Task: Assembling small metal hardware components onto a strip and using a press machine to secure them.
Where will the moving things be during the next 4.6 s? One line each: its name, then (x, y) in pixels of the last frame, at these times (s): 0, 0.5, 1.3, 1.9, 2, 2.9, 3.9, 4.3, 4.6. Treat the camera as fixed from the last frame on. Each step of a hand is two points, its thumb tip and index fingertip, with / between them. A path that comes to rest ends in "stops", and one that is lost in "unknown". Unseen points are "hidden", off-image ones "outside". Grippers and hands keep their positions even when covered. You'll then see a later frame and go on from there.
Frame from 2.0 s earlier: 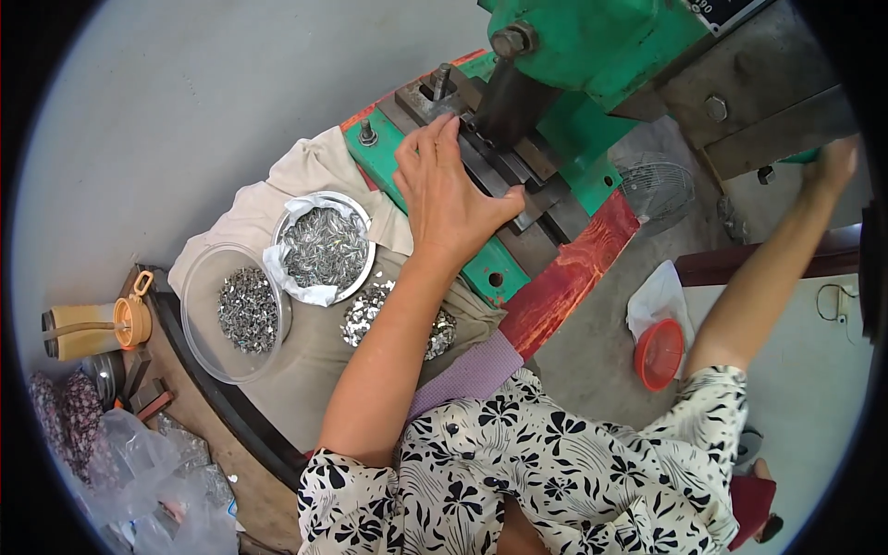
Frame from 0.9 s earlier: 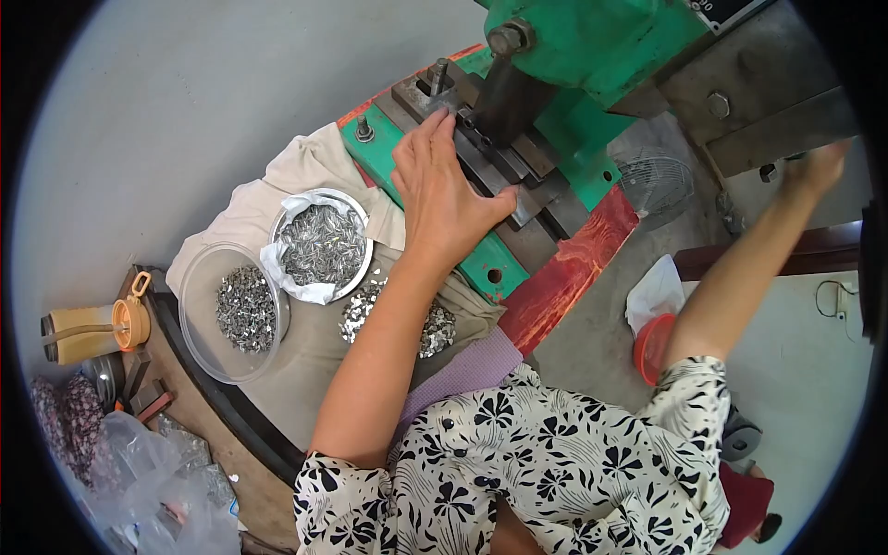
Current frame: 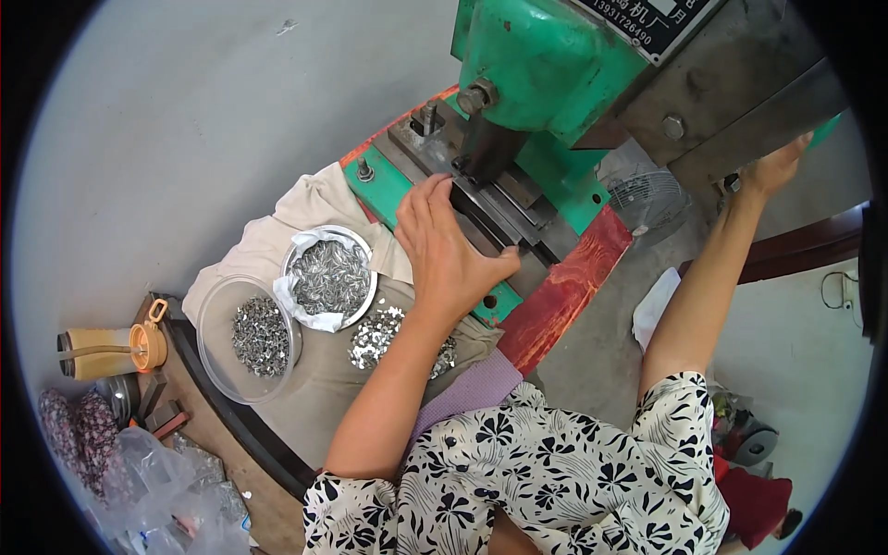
slotted metal jig strip: (483, 222) (483, 218) (476, 224) (400, 378) (290, 367) (226, 354) (412, 417) (382, 426) (382, 426)
flat gray metal cover bar: (493, 215) (492, 212) (492, 214) (427, 358) (335, 333) (524, 336) (510, 319) stops
green press handwheel: (821, 135) (668, 143) stops
left hand: (500, 248)/(445, 179) (502, 251)/(448, 173) (479, 246)/(443, 194) (407, 343)/(425, 316) (318, 354)/(328, 316) (261, 364)/(245, 323) (419, 440)/(410, 419) (390, 385)/(393, 374) (389, 381)/(389, 375)
right hand: (805, 126)/(776, 112) (720, 165)/(722, 157) (526, 247)/(547, 234) (474, 358)/(478, 325) (388, 332)/(384, 301) (545, 312)/(541, 312) (486, 362)/(479, 353) (416, 376)/(417, 367) (423, 418)/(418, 410)

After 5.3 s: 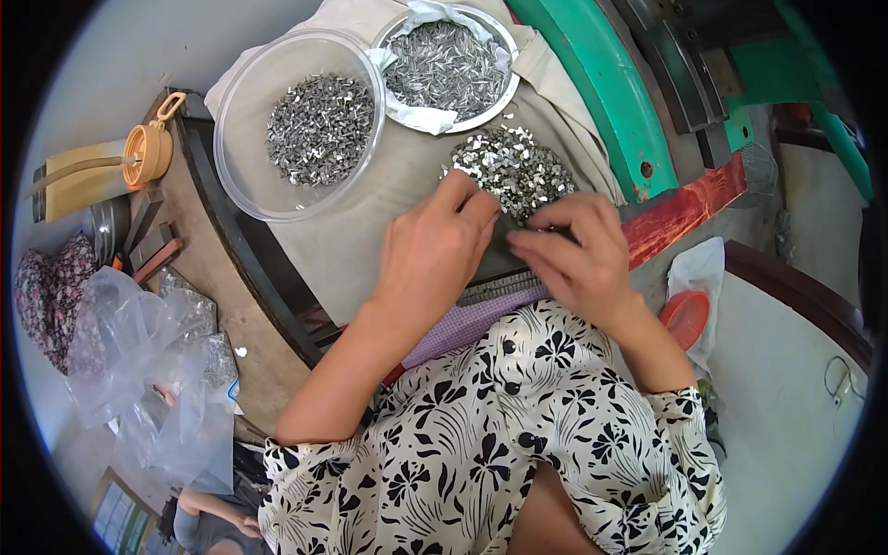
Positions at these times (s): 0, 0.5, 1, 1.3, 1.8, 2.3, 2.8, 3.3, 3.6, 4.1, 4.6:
left hand: (484, 219)/(485, 209) (443, 242)/(443, 236) (436, 244)/(441, 229) (454, 245)/(454, 233) (456, 285)/(451, 280) (458, 305)/(456, 294) (461, 245)/(460, 226) (466, 227)/(470, 212) (468, 228)/(472, 215) (477, 223)/(476, 209) (486, 222)/(485, 214)
right hand: (523, 255)/(520, 242) (515, 229)/(514, 218) (527, 224)/(523, 209) (524, 235)/(514, 217) (505, 288)/(502, 277) (497, 303)/(488, 287) (524, 235)/(514, 222) (529, 232)/(525, 221) (515, 235)/(511, 223) (504, 240)/(507, 225) (517, 294)/(516, 285)

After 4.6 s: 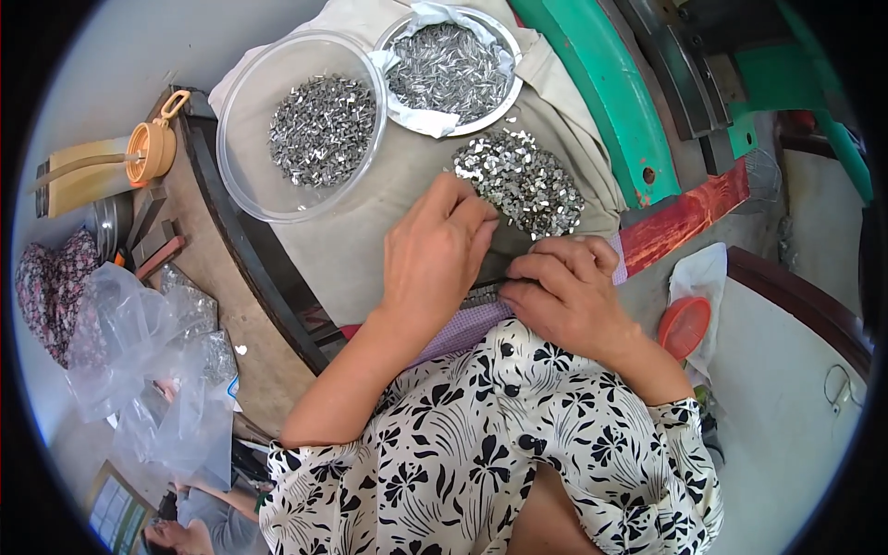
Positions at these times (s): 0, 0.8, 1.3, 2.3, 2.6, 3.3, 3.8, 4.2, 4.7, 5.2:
left hand: (485, 227)/(483, 219) (460, 262)/(457, 253) (474, 306)/(473, 296) (463, 232)/(469, 212) (456, 231)/(458, 218) (451, 243)/(454, 229) (448, 239)/(450, 224) (455, 270)/(451, 258) (495, 301)/(495, 289) (507, 304)/(505, 290)
right hand: (515, 299)/(514, 290) (542, 243)/(541, 231) (517, 244)/(518, 235) (551, 244)/(539, 226) (520, 232)/(520, 221) (517, 244)/(525, 233) (535, 302)/(532, 291) (511, 238)/(512, 227) (513, 236)/(513, 228) (544, 278)/(544, 266)

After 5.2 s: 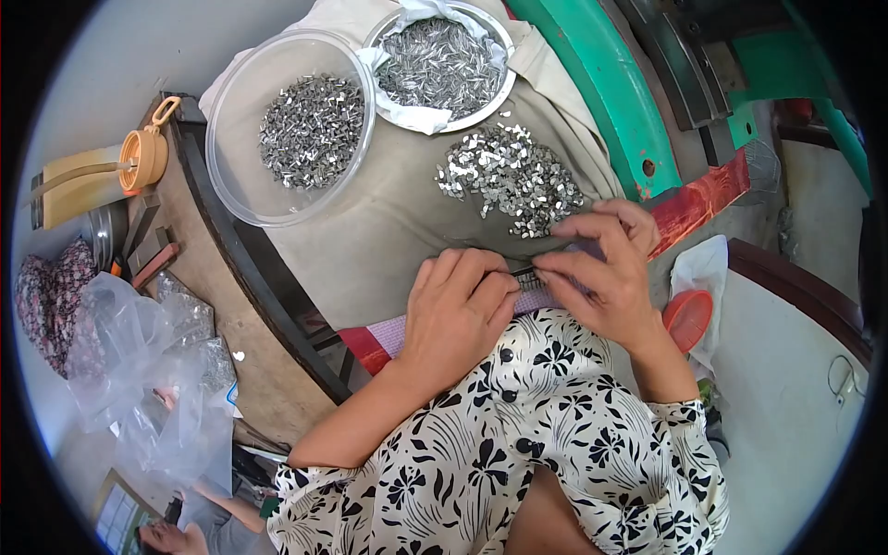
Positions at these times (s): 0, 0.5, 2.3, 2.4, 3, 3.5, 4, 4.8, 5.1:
slotted metal jig strip: (522, 280) (522, 280) (469, 294) (471, 294) (485, 291) stops
left hand: (508, 302)/(506, 288) (485, 314)/(477, 288) (447, 297)/(454, 278) (452, 299)/(457, 281) (472, 305)/(470, 297) (444, 208)/(444, 191) (447, 257)/(440, 241) (441, 244)/(440, 229) (447, 241)/(442, 230)
right hand: (546, 275)/(545, 263) (487, 215)/(489, 207) (490, 271)/(488, 260) (489, 271)/(486, 261) (494, 272)/(495, 261) (481, 108)/(473, 90) (541, 230)/(533, 211) (505, 230)/(511, 216) (541, 289)/(545, 281)

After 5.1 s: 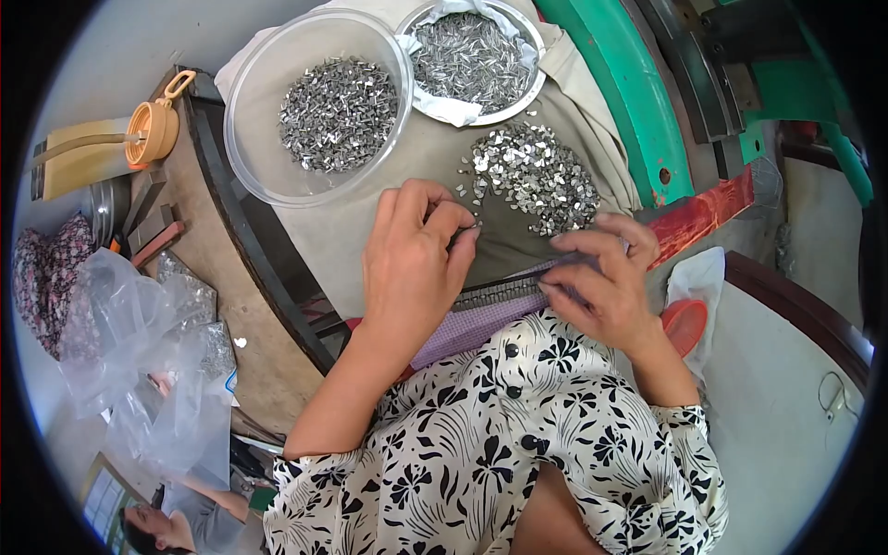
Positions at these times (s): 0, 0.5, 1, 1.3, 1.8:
right hand: (550, 287)/(556, 280) (528, 261)/(526, 248) (506, 220)/(507, 208) (560, 280)/(564, 273) (544, 299)/(539, 286)

